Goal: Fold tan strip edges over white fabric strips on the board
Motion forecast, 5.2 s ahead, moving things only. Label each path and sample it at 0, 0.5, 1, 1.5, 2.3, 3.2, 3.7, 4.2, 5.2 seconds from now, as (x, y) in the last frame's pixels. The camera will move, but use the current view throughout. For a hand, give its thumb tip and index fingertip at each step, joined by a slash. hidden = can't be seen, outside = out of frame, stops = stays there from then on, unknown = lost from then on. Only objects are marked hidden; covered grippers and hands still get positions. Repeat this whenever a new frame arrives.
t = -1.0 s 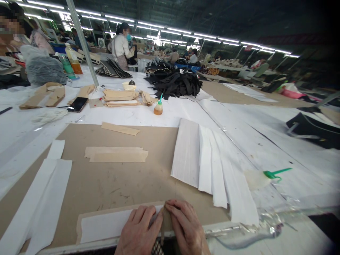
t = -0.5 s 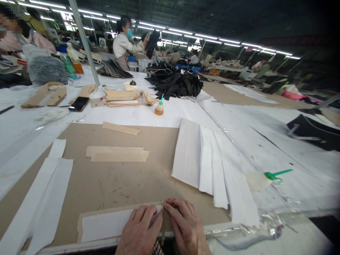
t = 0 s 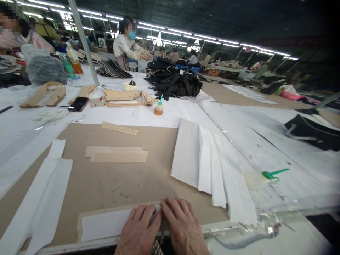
tan strip with white fabric lining: (121, 222) (121, 223) (121, 223) (121, 223) (120, 220) (123, 221) (123, 218) (124, 216) (127, 217)
left hand: (153, 223)/(161, 211) (152, 223)/(160, 213) (153, 224)/(160, 212) (152, 224)/(159, 213) (150, 227)/(160, 221) (71, 230)/(83, 205) (70, 232)/(73, 231) (66, 246)/(76, 234) (58, 252)/(81, 238)
right hand: (173, 215)/(161, 204) (174, 218)/(164, 212) (172, 220)/(161, 210) (172, 218)/(162, 209) (173, 229)/(157, 208) (104, 244)/(88, 230) (103, 246)/(82, 239) (100, 246)/(79, 238) (97, 249)/(81, 234)

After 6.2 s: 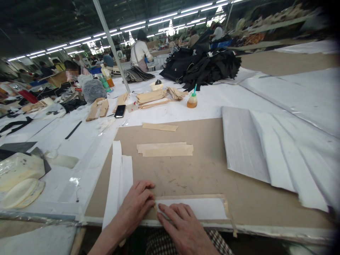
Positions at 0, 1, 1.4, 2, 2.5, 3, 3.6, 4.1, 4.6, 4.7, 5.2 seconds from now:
left hand: (151, 199)/(153, 203) (147, 204)/(148, 203) (150, 205)/(151, 202) (149, 209)/(154, 201) (150, 207)/(155, 201) (150, 206)/(153, 201) (149, 211)/(155, 206) (149, 212)/(156, 205) (150, 211)/(157, 207) (150, 209)/(155, 207) (151, 214)/(157, 205)
right hand: (162, 233)/(158, 215) (159, 224)/(158, 216) (160, 224)/(157, 215) (160, 226)/(158, 214) (160, 226)/(158, 214) (161, 228)/(158, 216) (163, 227)/(158, 214) (161, 228)/(158, 214) (162, 227)/(158, 215) (161, 228)/(158, 215) (169, 224)/(161, 220)

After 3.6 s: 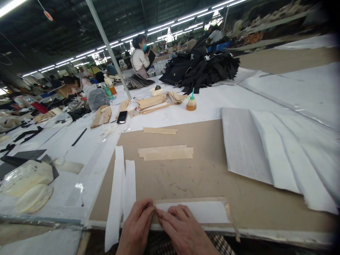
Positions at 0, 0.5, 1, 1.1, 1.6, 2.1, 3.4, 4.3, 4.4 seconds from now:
tan strip with white fabric lining: (192, 210) (191, 211) (192, 211) (192, 210) (193, 212) (191, 215) (184, 212) (189, 218) (192, 218)
left hand: (150, 214)/(155, 209) (149, 215)/(156, 209) (151, 215)/(157, 211) (151, 212)/(155, 210) (152, 217)/(158, 209) (157, 223)/(154, 195) (150, 202)/(154, 206) (169, 212)/(175, 203) (170, 214)/(177, 203)
right hand: (163, 231)/(159, 217) (162, 231)/(158, 217) (162, 230)/(159, 219) (162, 231)/(158, 219) (169, 228)/(161, 223) (170, 219)/(167, 206) (175, 205)/(165, 203) (199, 214)/(187, 209) (204, 213)/(192, 209)

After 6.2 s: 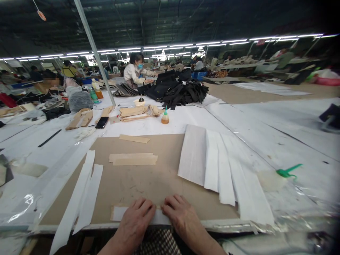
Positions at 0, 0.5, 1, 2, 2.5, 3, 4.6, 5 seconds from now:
tan strip with white fabric lining: (156, 215) (151, 216) (144, 216) (142, 216) (146, 215) (144, 215) outside outside
left hand: (151, 216)/(157, 209) (160, 212)/(162, 213) (168, 208)/(173, 209) (162, 212)/(167, 209) (163, 218)/(167, 210) (118, 215)/(124, 207) unknown
right hand: (165, 213)/(163, 212) (169, 209)/(164, 205) (177, 225)/(171, 212) (182, 230)/(173, 209) (180, 227)/(167, 208) (180, 226)/(166, 209) outside/(174, 240) outside

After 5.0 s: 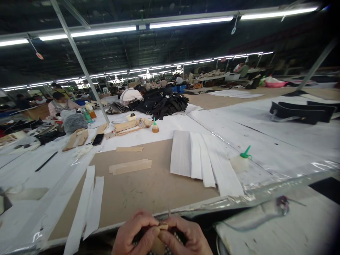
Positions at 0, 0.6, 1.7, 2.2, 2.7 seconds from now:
tan strip with white fabric lining: (158, 242) (155, 252) (157, 251) (158, 248) (159, 251)
left hand: (154, 231)/(156, 230) (152, 240)/(154, 244) (156, 237)/(157, 245) (153, 231)/(153, 241) (156, 235)/(157, 244)
right hand: (161, 233)/(159, 233) (164, 247)/(160, 233) (166, 236)/(172, 247) (172, 229)/(169, 236) (166, 234)/(172, 245)

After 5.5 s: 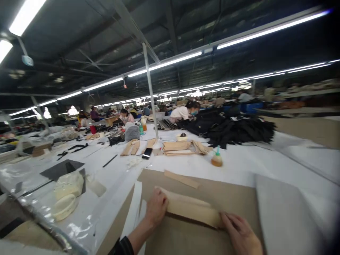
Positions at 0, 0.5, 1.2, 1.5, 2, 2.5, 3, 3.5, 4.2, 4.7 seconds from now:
tan strip with white fabric lining: (192, 211) (196, 223) (185, 181) stops
plain tan strip: (181, 207) (181, 207) (181, 207) (181, 207) (188, 217) (177, 213) (179, 211) (171, 200) (130, 188) outside
left hand: (167, 202)/(168, 205) (168, 211)/(167, 215) (169, 172)/(166, 169) (168, 173)/(166, 170) (185, 227)/(187, 227) (205, 230)/(210, 234) (206, 221)/(201, 220) (157, 176)/(159, 176) (135, 195)/(137, 196) outside

